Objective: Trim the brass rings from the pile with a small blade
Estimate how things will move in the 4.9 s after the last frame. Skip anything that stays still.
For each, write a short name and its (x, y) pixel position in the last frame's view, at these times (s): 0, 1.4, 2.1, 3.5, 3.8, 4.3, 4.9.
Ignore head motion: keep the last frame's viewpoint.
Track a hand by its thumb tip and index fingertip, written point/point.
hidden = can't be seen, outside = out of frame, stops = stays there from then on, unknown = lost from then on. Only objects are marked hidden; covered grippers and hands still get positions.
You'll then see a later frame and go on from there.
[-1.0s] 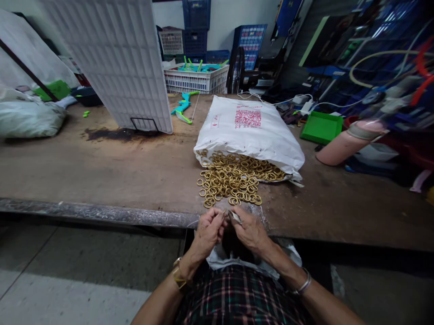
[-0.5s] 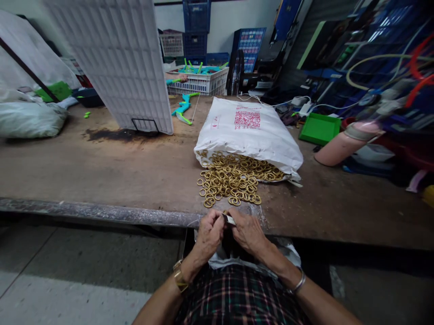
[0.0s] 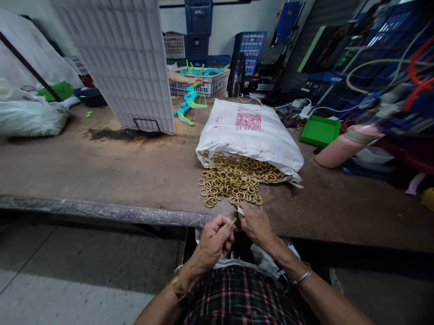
small blade with white handle: (239, 209) (236, 200) (248, 203) (259, 213) (248, 216) (240, 221) (240, 208)
bunch of brass rings: (231, 224) (216, 231) hidden hidden hidden hidden (223, 246)
brass ring: hidden (229, 201) (237, 206) (248, 209) (243, 208) (238, 218) hidden
left hand: (231, 221)/(230, 229) (223, 216)/(221, 215) (235, 207)/(230, 204) (255, 207)/(248, 214) (255, 210)/(248, 220) (246, 221)/(239, 229) (229, 228)/(231, 227)
right hand: (241, 213)/(237, 210) (234, 201)/(235, 200) (240, 204)/(243, 209) (253, 211)/(251, 218) (252, 222)/(246, 222) (248, 227)/(239, 221) (239, 209)/(241, 206)

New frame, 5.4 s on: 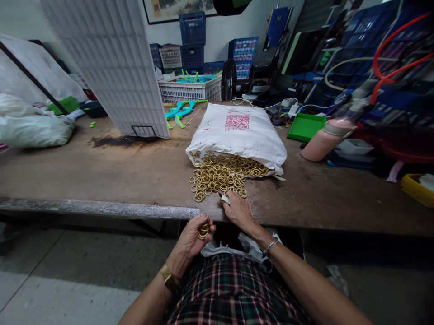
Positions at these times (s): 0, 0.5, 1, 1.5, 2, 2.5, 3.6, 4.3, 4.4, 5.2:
small blade with white handle: (224, 199) (222, 198) (228, 202) (234, 201) (232, 203) (228, 213) (226, 193) (231, 200) (231, 200) (226, 208)
bunch of brass rings: (203, 232) (207, 230) hidden hidden hidden hidden (213, 222) hidden hidden hidden
brass ring: (220, 203) (219, 201) (225, 200) (228, 197) (228, 199) (227, 204) hidden hidden hidden hidden
left hand: (208, 215)/(206, 220) (214, 217)/(213, 216) (223, 201)/(220, 204) (226, 204)/(228, 211) (225, 205)/(225, 212) (224, 204)/(223, 212) (218, 209)/(219, 212) (222, 203)/(222, 209) (223, 204)/(223, 210) (220, 201)/(220, 210)
right hand: (226, 202)/(226, 199) (224, 202)/(223, 198) (229, 205)/(226, 199) (227, 200)/(228, 208) (226, 202)/(228, 210) (233, 216)/(227, 215) (229, 195)/(227, 192) (224, 200)/(225, 205) (224, 200)/(226, 206) (227, 212)/(222, 212)

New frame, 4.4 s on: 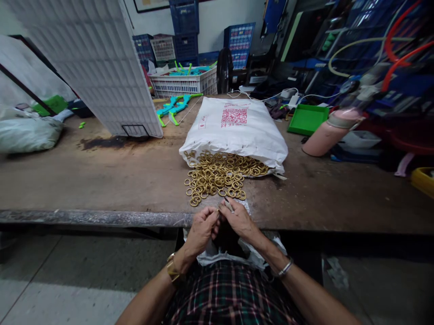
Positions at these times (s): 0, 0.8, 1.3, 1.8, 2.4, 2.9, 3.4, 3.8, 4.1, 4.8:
small blade with white handle: (228, 205) (223, 213) (221, 214) (220, 213) (228, 204) (230, 197) (235, 198) (229, 202) (225, 202) (224, 205)
bunch of brass rings: hidden hidden hidden hidden (213, 231) (205, 228) (210, 214) hidden hidden hidden
brass ring: hidden hidden hidden hidden hidden hidden (226, 198) (216, 204) (215, 207) (215, 208)
left hand: (219, 211)/(220, 216) (216, 208)/(216, 217) (214, 209)/(215, 218) (215, 209)/(215, 219) (218, 213)/(218, 225) (209, 211)/(213, 214) (213, 202)/(212, 200) (215, 203)/(216, 207) (215, 206)/(217, 211) (215, 208)/(214, 215)
right hand: (220, 205)/(223, 212) (225, 217)/(219, 217) (223, 217)/(218, 216) (223, 216)/(218, 214) (230, 207)/(227, 204) (235, 198)/(232, 196) (224, 199)/(226, 204) (218, 203)/(221, 209) stops

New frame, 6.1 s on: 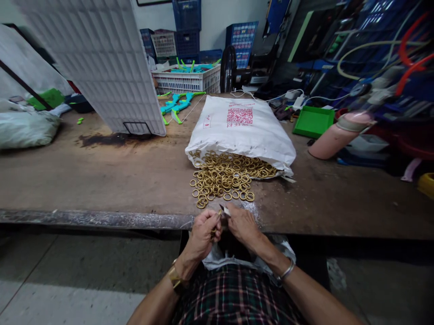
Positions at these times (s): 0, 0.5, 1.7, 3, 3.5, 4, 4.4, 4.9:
small blade with white handle: (225, 210) (231, 198) (233, 205) (226, 212) (229, 207) (231, 207) (235, 208) (240, 209)
bunch of brass rings: hidden (212, 233) (211, 228) (214, 230) (216, 229) (220, 232) (225, 234) (226, 236)
brass ring: hidden hidden hidden (219, 213) (220, 213) (223, 215) (226, 216) (230, 216)
left hand: (221, 214)/(218, 221) (217, 214)/(218, 219) (217, 215)/(218, 212) (217, 212)/(216, 217) (219, 212)/(218, 218) (223, 214)/(223, 218) (227, 216)/(226, 222) (228, 217)/(227, 222)
right hand: (232, 214)/(228, 211) (233, 198)/(234, 195) (234, 207)/(236, 203) (220, 213)/(220, 215) (220, 207)/(225, 219) (224, 211)/(227, 218) (228, 212)/(227, 219) (234, 211)/(232, 218)

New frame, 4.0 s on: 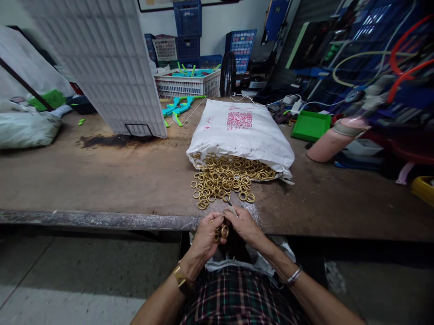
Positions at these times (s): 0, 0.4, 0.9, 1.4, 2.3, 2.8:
small blade with white handle: (232, 209) (235, 210) (241, 210) (233, 221) (248, 202) (248, 199)
bunch of brass rings: (222, 233) (226, 235) (228, 236) (228, 234) (229, 239) (235, 239)
left hand: (225, 215)/(224, 219) (228, 217)/(227, 223) (229, 218)/(228, 223) (228, 216)/(226, 223) (231, 221)/(229, 228) (239, 243)/(239, 248)
right hand: (225, 212)/(228, 219) (229, 213)/(228, 220) (234, 212)/(232, 219) (238, 224)/(233, 224) (248, 204)/(245, 201) (247, 200)/(248, 193)

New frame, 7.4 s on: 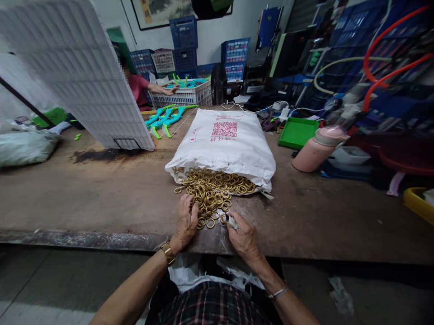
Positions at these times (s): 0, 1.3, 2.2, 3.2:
small blade with white handle: (231, 221) (213, 237) (211, 250) (228, 221)
brass ring: (224, 219) (204, 242) (204, 243) (196, 261)
left hand: (195, 206)/(196, 197) (205, 247)/(205, 252) (203, 248)/(201, 253) (201, 245)/(202, 251)
right hand: (231, 223)/(226, 216) (205, 238)/(210, 248) (214, 254)/(208, 251) (228, 224)/(226, 220)

